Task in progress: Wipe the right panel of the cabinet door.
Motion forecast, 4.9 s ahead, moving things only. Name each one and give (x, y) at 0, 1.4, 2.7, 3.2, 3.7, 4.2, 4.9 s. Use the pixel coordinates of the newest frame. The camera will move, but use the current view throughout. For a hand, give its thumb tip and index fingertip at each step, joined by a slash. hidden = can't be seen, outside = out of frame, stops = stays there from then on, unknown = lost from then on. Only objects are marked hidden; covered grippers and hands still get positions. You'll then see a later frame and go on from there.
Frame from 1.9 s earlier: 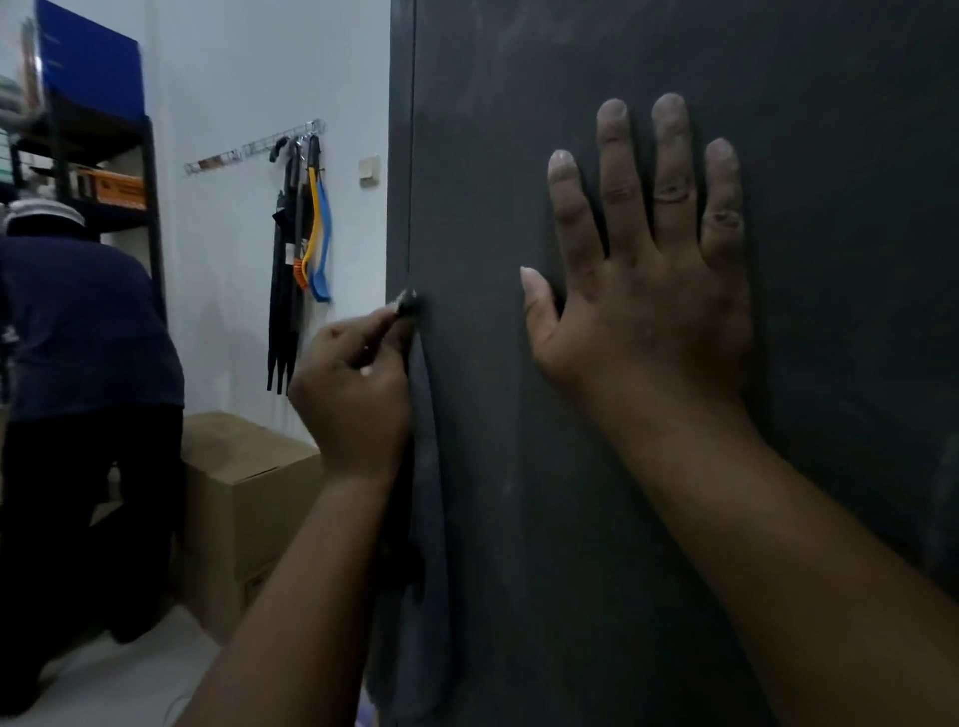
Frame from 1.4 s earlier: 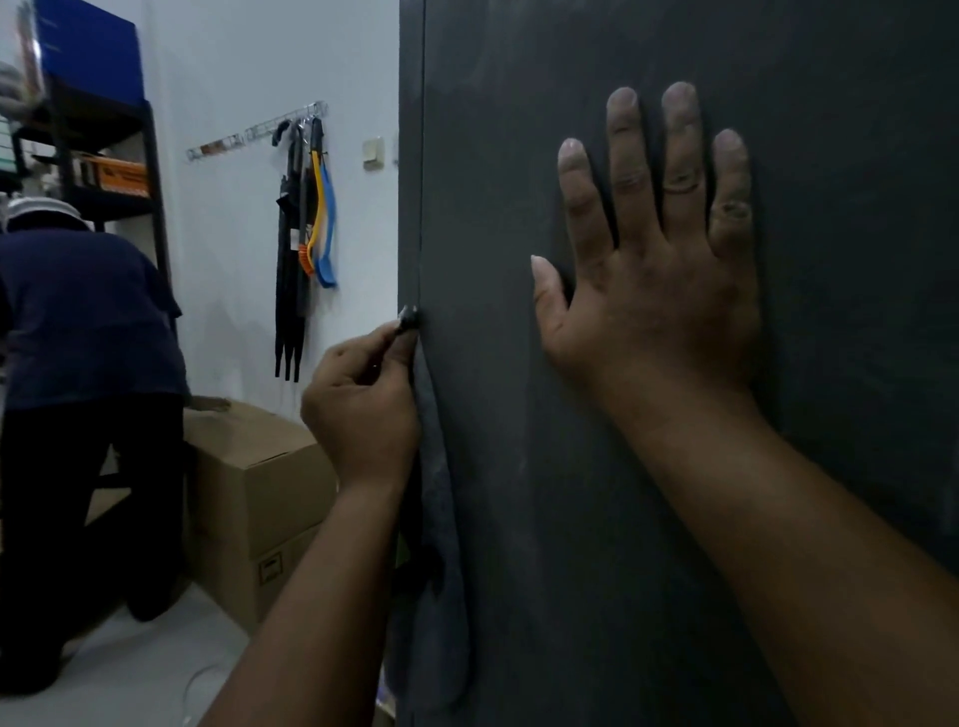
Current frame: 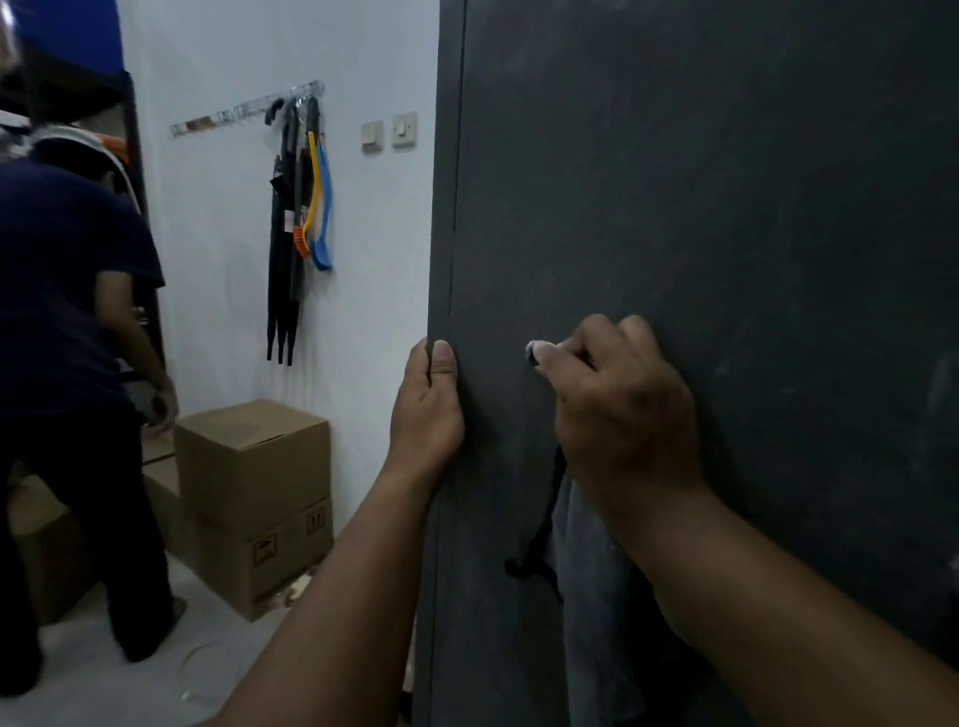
gray and green cleaning cloth: (596, 585) (527, 602) (606, 659) (708, 641) (699, 648) (689, 664) (880, 690)
left hand: (439, 341)/(455, 341) (439, 379)/(419, 346) (522, 376)/(473, 318) (545, 373)/(495, 306) (587, 363)/(539, 292) (586, 365)/(555, 303) (690, 374)/(661, 290)
right hand: (560, 347)/(561, 354) (480, 354)/(474, 359) (579, 449)/(570, 448) (695, 411)/(686, 423) (680, 434)/(663, 424) (655, 415)/(640, 418) (878, 426)/(887, 441)

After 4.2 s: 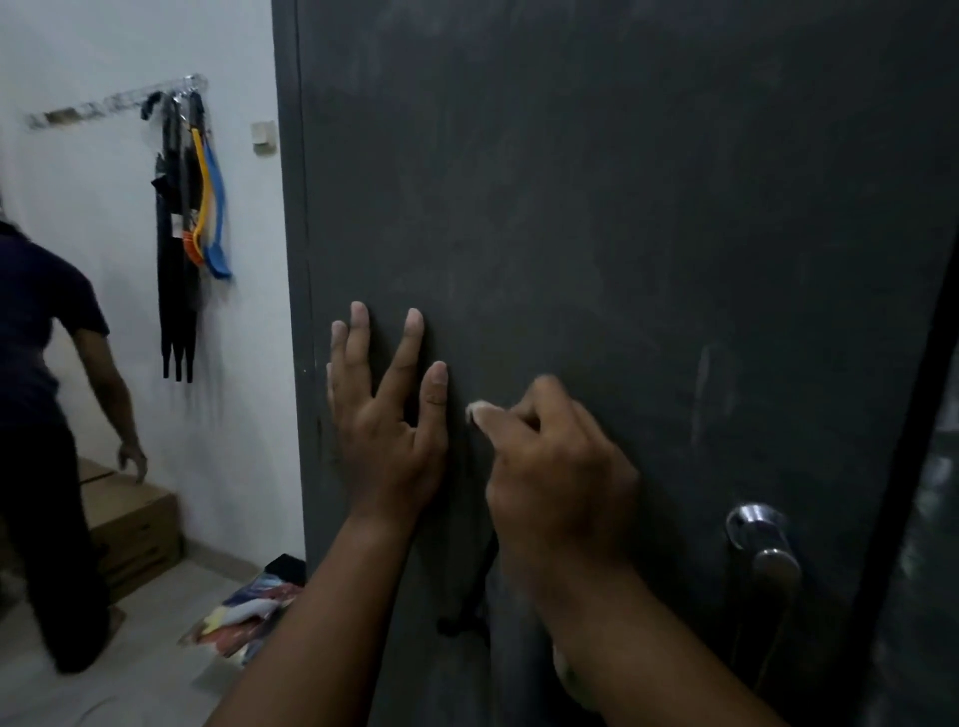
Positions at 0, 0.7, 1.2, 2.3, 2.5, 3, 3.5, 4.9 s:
gray and green cleaning cloth: (514, 637) (656, 633) (764, 607) (751, 671) (773, 676) (821, 642) (852, 598) (849, 590)
left hand: (436, 370)/(405, 313) (524, 373)/(493, 297) (612, 379)/(586, 295) (648, 410)/(605, 322) (655, 406)/(606, 321) (756, 383)/(747, 294) (785, 356)/(764, 259) (803, 338)/(765, 250)
right hand: (492, 414)/(480, 417) (662, 409)/(666, 422) (779, 344)/(787, 379) (815, 543)/(778, 524) (783, 500)/(757, 495) (882, 422)/(866, 406) outside/(945, 373) (950, 374)/(942, 375)

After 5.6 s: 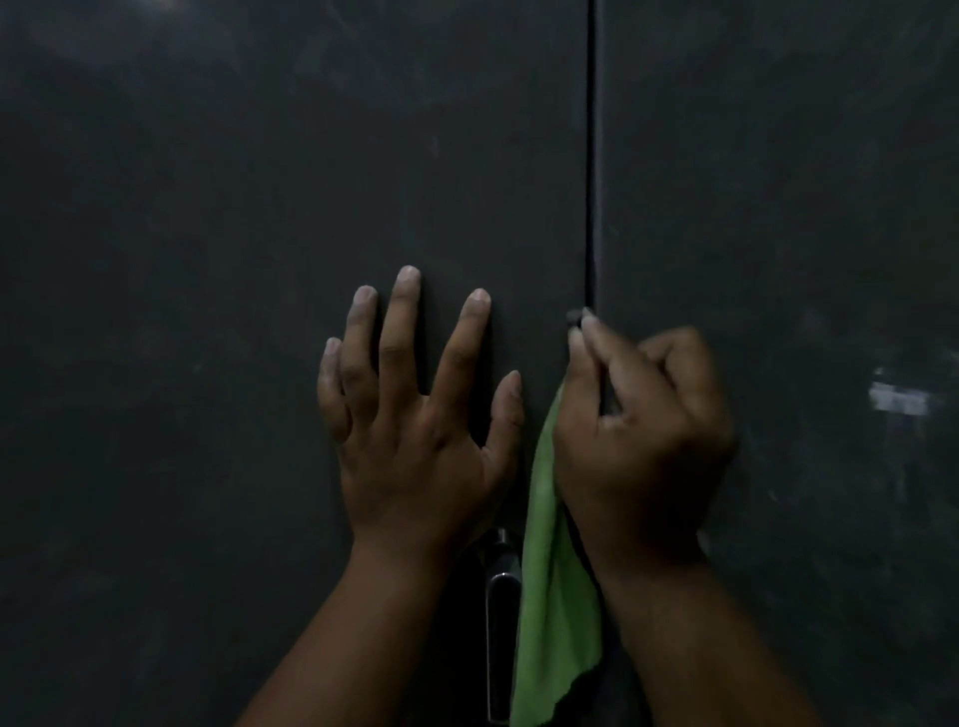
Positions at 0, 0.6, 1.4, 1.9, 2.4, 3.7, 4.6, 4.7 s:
gray and green cleaning cloth: (554, 577) (564, 714) (660, 597) (658, 591) (668, 643) (708, 649) (784, 664) (813, 637)
left hand: (501, 374)/(463, 298) (515, 369)/(479, 288) (582, 375)/(544, 284) (573, 373)/(546, 286) (594, 381)/(547, 292) (616, 377)/(600, 287) (719, 393)/(717, 301) (738, 382)/(737, 293)
right hand: (597, 331)/(594, 327) (587, 538)/(586, 521) (703, 364)/(705, 358) (679, 355)/(679, 350) (664, 407)/(661, 400) (721, 428)/(716, 418) (787, 482)/(777, 467) (838, 422)/(840, 409)

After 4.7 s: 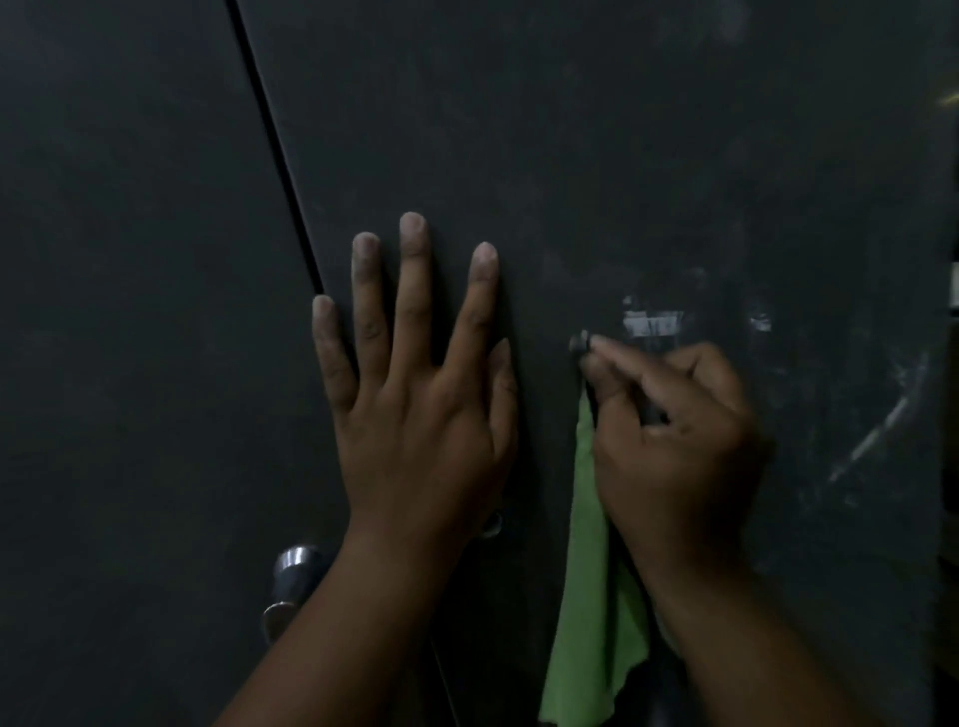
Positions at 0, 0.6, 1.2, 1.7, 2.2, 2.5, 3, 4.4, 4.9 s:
gray and green cleaning cloth: (595, 577) (644, 549) (659, 576) (706, 558) (728, 552) (742, 524) (764, 530) (812, 500) (839, 488)
left hand: (497, 341)/(469, 249) (541, 316)/(507, 217) (563, 312)/(535, 216) (598, 271)/(586, 171) (631, 281)/(606, 171) (640, 285)/(609, 174) (665, 282)/(634, 181) (727, 307)/(712, 209) (741, 310)/(732, 213)
right hand: (600, 360)/(605, 346) (647, 319)/(654, 306) (641, 372)/(639, 361) (684, 362)/(682, 352) (713, 364)/(718, 352) (719, 291)/(725, 276) (756, 320)/(765, 305) (830, 285)/(837, 273) (857, 265)/(867, 250)

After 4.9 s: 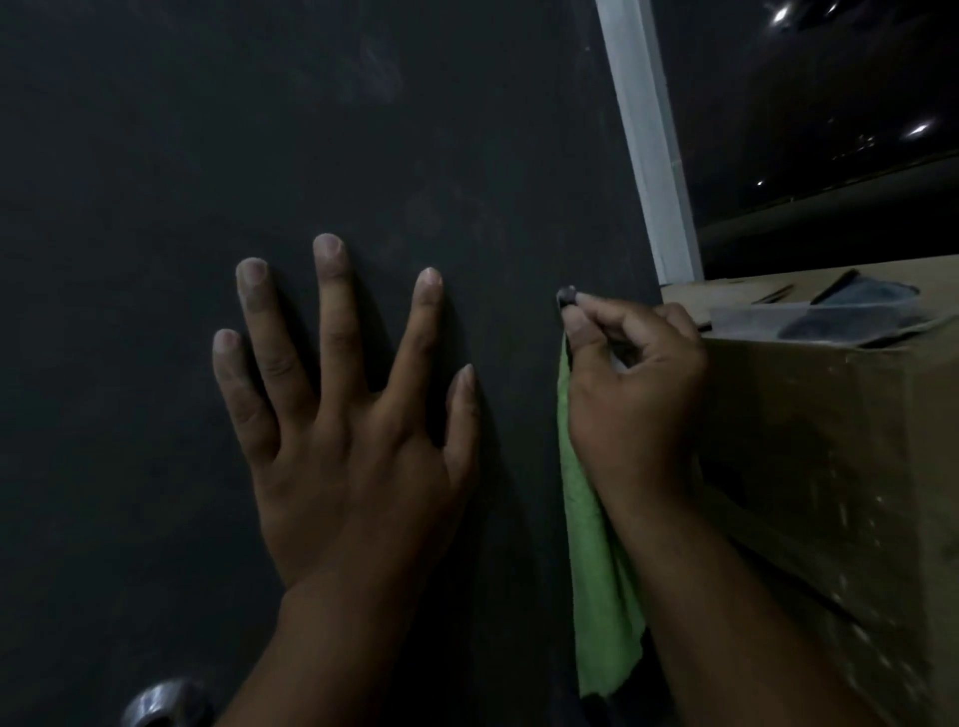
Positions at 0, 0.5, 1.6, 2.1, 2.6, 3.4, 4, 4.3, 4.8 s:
gray and green cleaning cloth: (596, 547) (631, 529) (664, 536) (666, 473) (670, 473) (717, 644) (693, 679) (693, 627) (700, 654)
left hand: (462, 376)/(424, 276) (520, 348)/(491, 254) (542, 336)/(506, 233) (553, 329)/(507, 236) (568, 358)/(527, 270) (572, 407)/(536, 324) (575, 450)/(544, 372) (575, 453)/(543, 378) (570, 456)/(539, 385)
right hand: (574, 312)/(582, 297) (619, 306)/(624, 289) (660, 336)/(658, 323) (641, 258)/(641, 249) (640, 254)/(638, 249) (683, 431)/(684, 426) (656, 478)/(661, 471) (646, 418)/(644, 408) (653, 438)/(654, 427)

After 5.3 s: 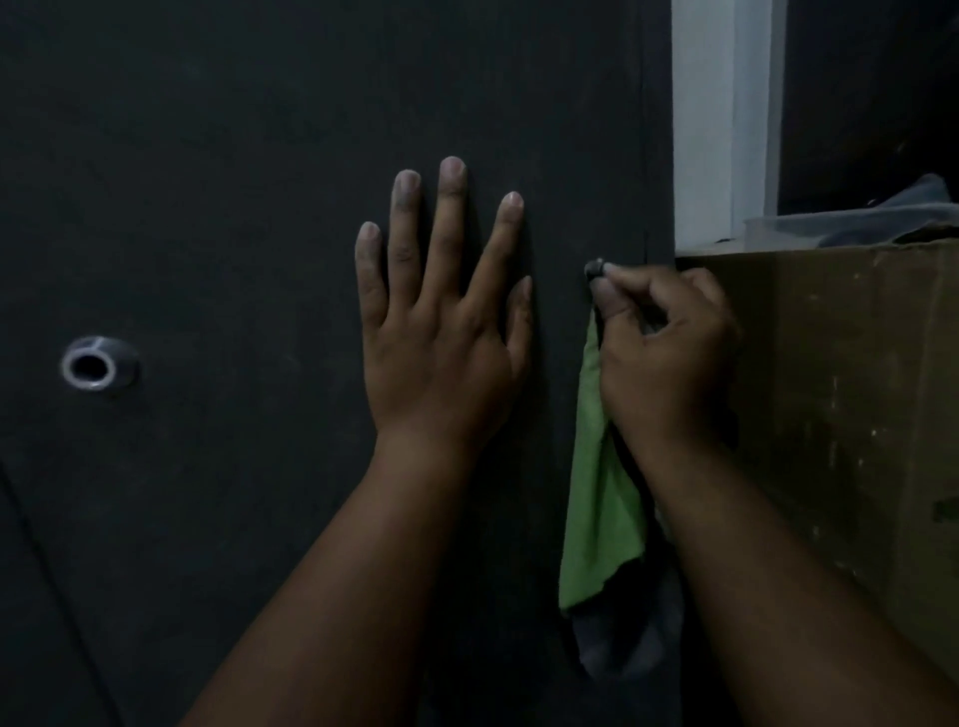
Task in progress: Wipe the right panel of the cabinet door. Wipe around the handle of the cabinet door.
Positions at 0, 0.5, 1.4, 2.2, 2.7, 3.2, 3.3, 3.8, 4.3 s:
gray and green cleaning cloth: (602, 495) (559, 518) (543, 670) (460, 664) (483, 671) (502, 681) (500, 650) (490, 658) (499, 667)
left hand: (520, 279)/(499, 193) (500, 293)/(475, 209) (494, 474)/(474, 432) (414, 376)/(401, 376) (427, 428)/(429, 400) (462, 451)/(462, 429) (453, 411)/(455, 392) (448, 445)/(450, 424) (469, 443)/(467, 424)
right hand: (606, 286)/(610, 277) (581, 312)/(588, 306) (560, 497)/(564, 504) (567, 324)/(545, 273) (541, 362)/(567, 277) (544, 368)/(574, 285) stops

